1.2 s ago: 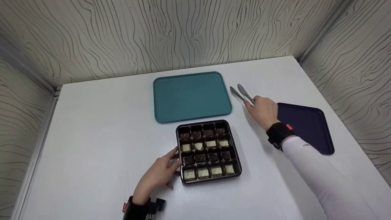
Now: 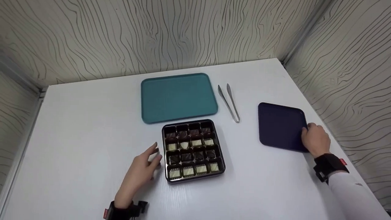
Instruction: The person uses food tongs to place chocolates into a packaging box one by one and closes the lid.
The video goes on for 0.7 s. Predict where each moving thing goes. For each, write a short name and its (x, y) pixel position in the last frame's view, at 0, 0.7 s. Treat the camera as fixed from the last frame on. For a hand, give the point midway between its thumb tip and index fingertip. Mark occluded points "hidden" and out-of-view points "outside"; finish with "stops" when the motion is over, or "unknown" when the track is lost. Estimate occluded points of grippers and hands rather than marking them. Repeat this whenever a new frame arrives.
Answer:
dark blue square box lid: (283, 126) (248, 117)
left hand: (164, 154) (169, 141)
right hand: (311, 130) (286, 115)

